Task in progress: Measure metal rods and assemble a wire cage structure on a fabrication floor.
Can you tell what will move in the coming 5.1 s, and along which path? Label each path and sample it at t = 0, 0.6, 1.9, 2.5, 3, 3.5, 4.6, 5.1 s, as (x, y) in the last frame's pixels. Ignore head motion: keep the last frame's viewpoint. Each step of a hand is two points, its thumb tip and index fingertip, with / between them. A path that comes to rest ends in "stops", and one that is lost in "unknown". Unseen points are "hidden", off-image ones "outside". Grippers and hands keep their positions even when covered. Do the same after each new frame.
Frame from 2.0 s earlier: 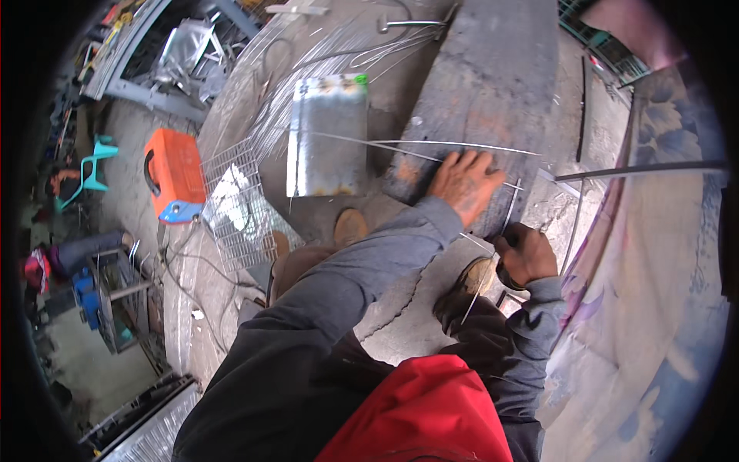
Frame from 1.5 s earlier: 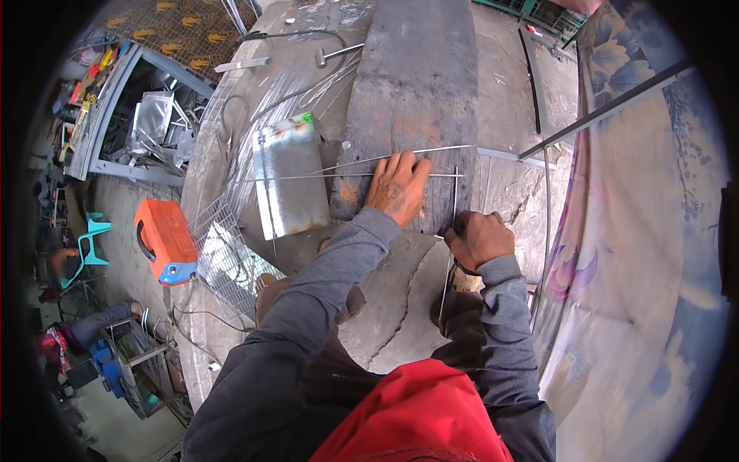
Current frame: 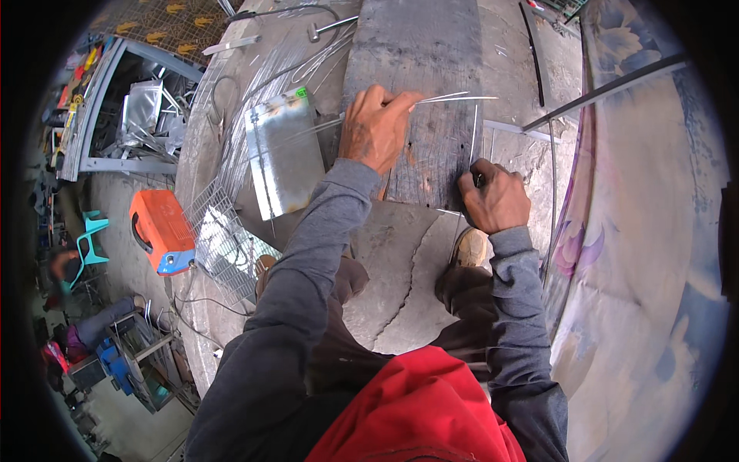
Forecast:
long thin metal rod: (375, 110) (405, 109) (422, 106) (406, 102) (396, 94) (396, 84) stops
thin metal rod: (381, 111) (395, 109) (404, 102) (397, 105) (395, 104) (397, 101) stops
left hand: (409, 110)/(418, 100) (426, 115)/(435, 108) (431, 116)/(441, 107) (428, 122)/(435, 109) (435, 114)/(437, 103) (431, 109)/(438, 105) stops

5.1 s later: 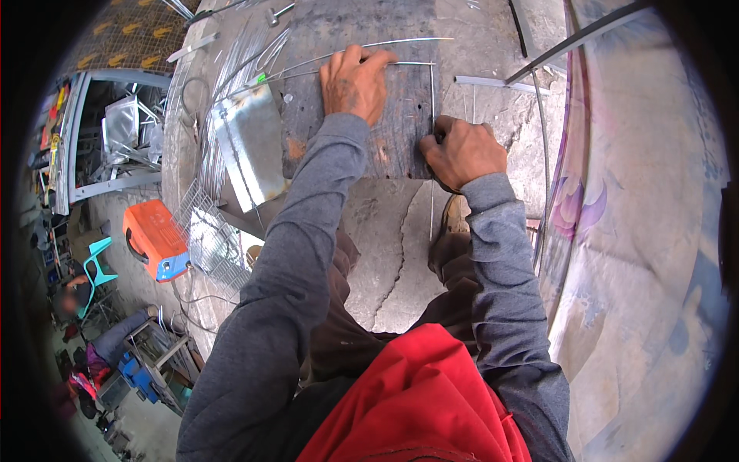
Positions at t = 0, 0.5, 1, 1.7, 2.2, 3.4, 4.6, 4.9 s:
black and yellow tape measure: (448, 181) (454, 181) (448, 179) (449, 181) (449, 182) hidden (496, 121) (528, 107)
left hand: (381, 67)/(393, 62) (387, 68)/(400, 62) (380, 72)/(394, 64) (381, 70)/(393, 63) (383, 69)/(392, 63) (398, 76)/(398, 65) (399, 88)/(401, 63) (398, 88)/(401, 65)

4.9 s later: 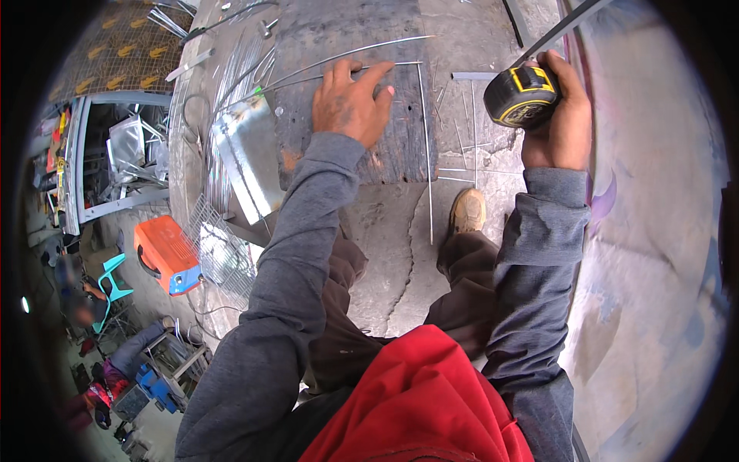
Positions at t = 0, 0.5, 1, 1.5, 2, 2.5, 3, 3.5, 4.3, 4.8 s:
black and yellow tape measure: (521, 97) (586, 122) (585, 119) (586, 122) (586, 122) (584, 120) stops
left hand: (387, 91)/(388, 67) (391, 89)/(389, 63) (420, 127)/(388, 66) (421, 126)/(389, 65) (419, 125)/(388, 65) (417, 118)/(388, 65) (418, 118)/(388, 66) (419, 119)/(385, 67) (425, 116)/(390, 65) unknown
right hand: (554, 58)/(541, 55) (615, 110)/(599, 98) (617, 107)/(600, 88) (619, 108)/(602, 87) (619, 108)/(602, 88) (617, 106)/(599, 88) (617, 106)/(599, 86) (608, 100)/(590, 87) stops

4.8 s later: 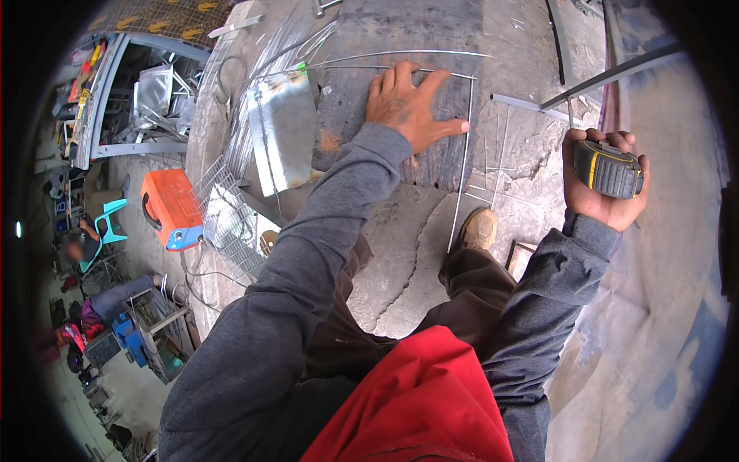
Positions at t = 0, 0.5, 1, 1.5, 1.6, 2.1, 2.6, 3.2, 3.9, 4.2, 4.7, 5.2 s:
long thin metal rod: (385, 52) (385, 52) (385, 52) (384, 53) (388, 52) (350, 28) (318, 81) (361, 98) (405, 95) (317, 80) (386, 37) (419, 52)
thin metal rod: (395, 68) (394, 68) (396, 68) (395, 67) (397, 68) (408, 45) stops
shorter thin metal rod: (464, 162) (464, 162) (464, 162) (464, 162) (467, 165) (474, 152) (413, 142) hidden hidden (347, 142) stops
black and yellow tape measure: (607, 169) (603, 167) (606, 169) (504, 212) (494, 216) (507, 203) (456, 184) (486, 130) (494, 166) (474, 150) (464, 161) (454, 172)
right hand: (639, 158)/(628, 143) (638, 158)/(625, 136) (639, 158)/(625, 142) (484, 155)/(497, 171) (468, 167)/(489, 177) (480, 168)/(489, 168) (419, 151)/(435, 144) (492, 62)/(462, 66) (513, 120)/(481, 125) (462, 79)/(473, 93) (487, 98)/(498, 69) (487, 71)/(470, 91)

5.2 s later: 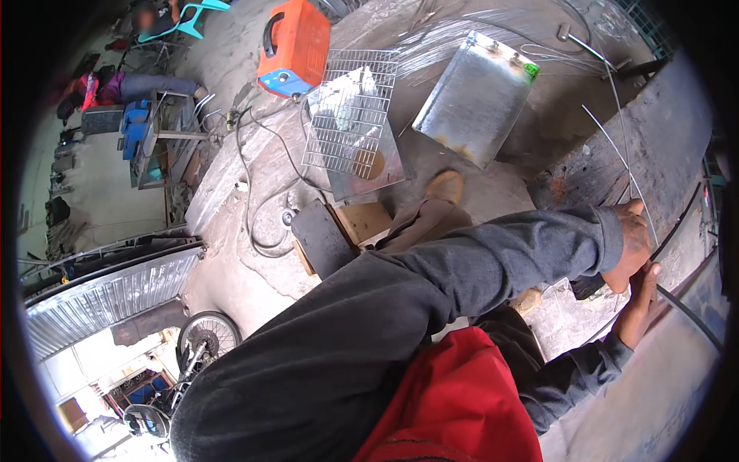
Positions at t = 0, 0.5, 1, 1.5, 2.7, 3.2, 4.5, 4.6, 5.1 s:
long thin metal rod: (636, 191) (650, 227) (661, 248) (651, 271) (651, 262) (645, 273) (641, 270) (648, 274) (655, 272)
black and yellow tape measure: (589, 284) (619, 249) stops
wire mesh panel: (350, 113) (350, 113) (343, 109) (352, 110) (362, 106) (383, 70) (463, 92) stops
brown abrasive disc: (368, 163) (368, 163) (368, 163) (368, 163) (368, 163) (368, 163) (367, 164) (377, 165) (402, 96)
left hand: (616, 279)/(618, 262) (577, 330)/(587, 313) (362, 145)/(346, 134) (367, 155)/(340, 131) (335, 125)/(318, 124) (339, 72)/(335, 84) (371, 179)/(360, 146) (379, 181)/(369, 148) (391, 89)/(386, 83)
right hand: (660, 267)/(635, 250) (644, 260)/(634, 247) (655, 265)/(647, 250) (653, 276)/(648, 262) (649, 270)/(645, 255) (652, 273)/(647, 259) (650, 273)/(645, 257) (652, 278)/(646, 264) (656, 276)/(653, 263)

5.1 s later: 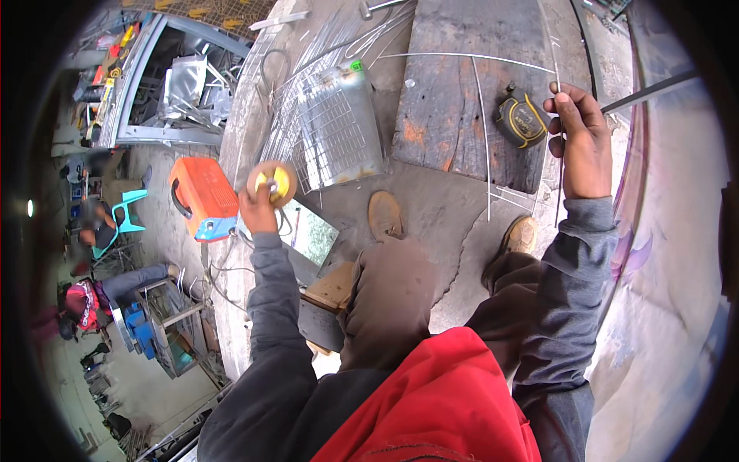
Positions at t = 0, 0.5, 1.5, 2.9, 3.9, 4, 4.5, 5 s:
long thin metal rod: (560, 98) (531, 72) (455, 102) hidden (484, 101) (492, 108) (472, 90) hidden
brown abrasive disc: (273, 184) (460, 76) (423, 66) hidden (456, 126) stops
yellow angle grinder: hidden hidden hidden (324, 326) (228, 272) (263, 231) (512, 158) (509, 189)
left hand: (269, 183)/(266, 181) (439, 76)/(429, 54) (436, 92)/(433, 82) (336, 303)/(339, 310) (217, 289)/(249, 255) (240, 256)/(293, 222) (525, 168)/(467, 95) (551, 194)/(508, 126)
right hand: (562, 99)/(552, 93) (550, 112)/(541, 110) (473, 115)/(474, 113) (622, 164)/(610, 176) (498, 116)/(510, 108) (503, 125)/(510, 121) (540, 151)/(543, 116) (623, 142)/(605, 99)

